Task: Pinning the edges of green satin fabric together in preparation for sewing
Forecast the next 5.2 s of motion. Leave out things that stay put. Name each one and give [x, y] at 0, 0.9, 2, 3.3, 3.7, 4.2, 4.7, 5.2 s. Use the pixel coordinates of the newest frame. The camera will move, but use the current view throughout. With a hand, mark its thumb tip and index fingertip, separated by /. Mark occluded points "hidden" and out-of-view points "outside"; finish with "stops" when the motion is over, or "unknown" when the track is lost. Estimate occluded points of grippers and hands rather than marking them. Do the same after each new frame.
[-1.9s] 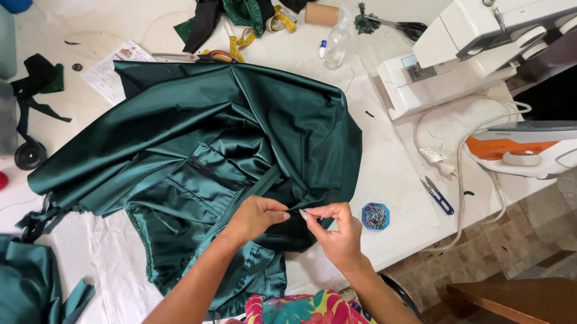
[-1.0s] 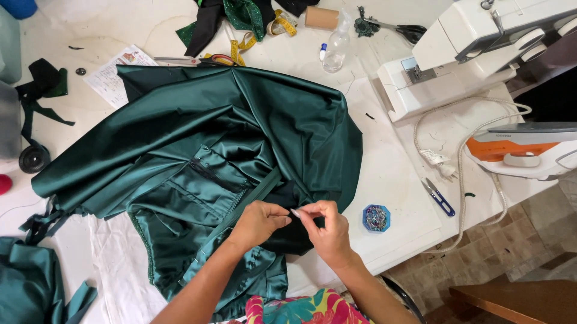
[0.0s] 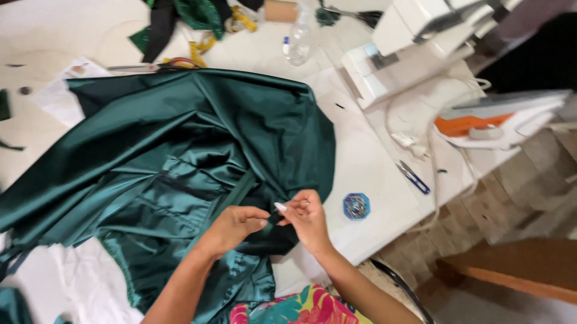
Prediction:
sewing pin: hidden [357, 207] [300, 259] [268, 203] [261, 199] [253, 194] [238, 170] hidden
left hand: [263, 222]/[270, 216] [255, 224]/[259, 212] [295, 270]/[297, 258] [211, 248]/[202, 232] [215, 245]/[213, 223] [212, 251]/[220, 217] [229, 190]/[231, 179] [241, 189]/[241, 181]
right hand: [283, 208]/[296, 199] [363, 213]/[357, 204] [304, 261]/[304, 266] [278, 200]/[278, 195] [255, 195]/[251, 191] [239, 175]/[239, 174] [242, 166]/[242, 165] [242, 162]/[242, 161]

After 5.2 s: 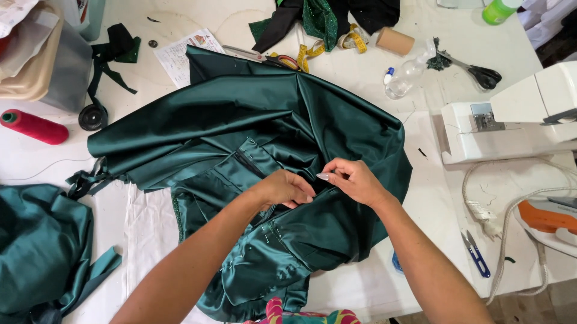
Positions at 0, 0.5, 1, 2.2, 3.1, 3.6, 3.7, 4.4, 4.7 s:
right hand: [324, 176]/[324, 176] [325, 174]/[324, 174] [322, 172]/[323, 172] [335, 200]/[330, 197] [336, 197]/[331, 195] [329, 202]/[325, 198] [326, 202]/[324, 199] [326, 198]/[325, 197] [328, 195]/[326, 195]

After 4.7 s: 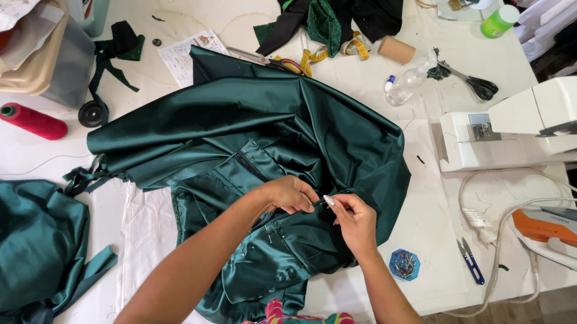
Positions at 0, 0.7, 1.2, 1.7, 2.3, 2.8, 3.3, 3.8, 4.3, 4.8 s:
left hand: [311, 210]/[314, 200] [309, 209]/[311, 202] [302, 208]/[308, 203] [286, 216]/[293, 205] [281, 223]/[286, 216] [287, 224]/[286, 218] [293, 228]/[288, 223] [282, 235]/[281, 219] [283, 235]/[283, 218] [352, 273]/[351, 270]
right hand: [330, 198]/[329, 199] [326, 197]/[328, 195] [351, 212]/[351, 202] [413, 272]/[407, 260] [413, 265]/[412, 260] [418, 265]/[420, 263] [388, 272]/[383, 264] [381, 279]/[378, 268] [378, 264]/[375, 263] [387, 272]/[384, 278]

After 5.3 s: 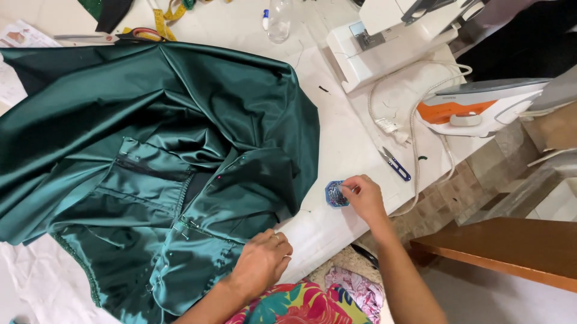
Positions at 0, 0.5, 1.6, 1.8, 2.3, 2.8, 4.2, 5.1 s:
green satin dress with pinned zipper: [171, 167] [171, 167] [159, 164] [155, 166] [152, 166] [149, 165] [155, 167] [146, 170]
sewing pin: hidden [337, 181] [170, 193] hidden hidden hidden [193, 205] [152, 222]
left hand: [289, 257]/[286, 256] [287, 261]/[284, 260] [188, 228]/[172, 210] [195, 229]/[183, 216] [197, 233]/[184, 220] [197, 212]/[194, 193] [208, 194]/[212, 188] [205, 195]/[209, 190]
right hand: [342, 188]/[343, 187] [343, 182]/[341, 178] [217, 177]/[208, 177] [217, 175]/[209, 166] [249, 183]/[245, 182] [241, 168]/[233, 170] [232, 195]/[233, 179] [198, 206]/[200, 200]

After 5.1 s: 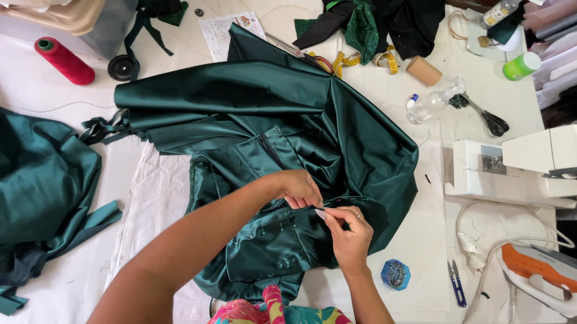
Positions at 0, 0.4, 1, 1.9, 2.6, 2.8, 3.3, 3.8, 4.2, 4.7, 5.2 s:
green satin dress with pinned zipper: [283, 159] [283, 159] [283, 160] [284, 160] [285, 161] [285, 161] [284, 164] [287, 163] [308, 185] [288, 170] [293, 172]
left hand: [322, 207]/[322, 204] [321, 206]/[322, 204] [323, 209]/[324, 204] [300, 211]/[306, 203] [301, 212]/[307, 204] [302, 212]/[307, 204] [287, 219]/[288, 198] [284, 251]/[268, 233] outside [241, 267]/[245, 248] [276, 260]/[272, 253]
right hand: [321, 213]/[326, 209] [320, 213]/[326, 209] [312, 214]/[323, 217] [320, 204]/[321, 206] [316, 205]/[318, 208] [316, 204]/[317, 208] [377, 202]/[379, 196] [365, 223]/[369, 227] [427, 262]/[425, 251] [333, 231]/[342, 226] [315, 255]/[319, 243]

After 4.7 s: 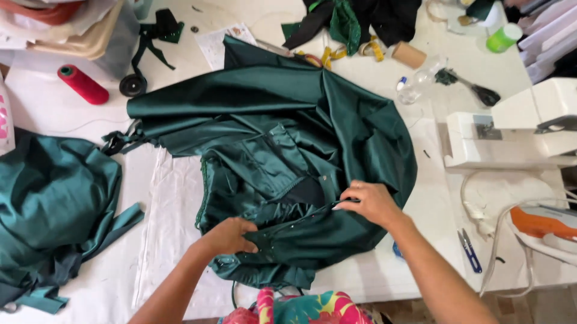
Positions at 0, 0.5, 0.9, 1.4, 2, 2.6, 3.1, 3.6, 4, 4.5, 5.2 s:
left hand: [255, 250]/[258, 234] [286, 238]/[282, 234] [280, 224]/[284, 225] [295, 226]/[297, 223] [300, 219]/[300, 219] [303, 235]/[303, 218] [302, 238]/[302, 220] [293, 237]/[293, 218] [311, 223]/[308, 208] [320, 219]/[314, 207] [312, 215]/[307, 213]
right hand: [337, 206]/[344, 201] [322, 229]/[324, 217] [322, 232]/[326, 226] [324, 229]/[333, 228] [334, 230]/[332, 226] [335, 226]/[328, 205] [335, 217]/[332, 214] [335, 210]/[332, 207] [335, 208]/[330, 206] [338, 210]/[332, 205] [438, 246]/[435, 239]

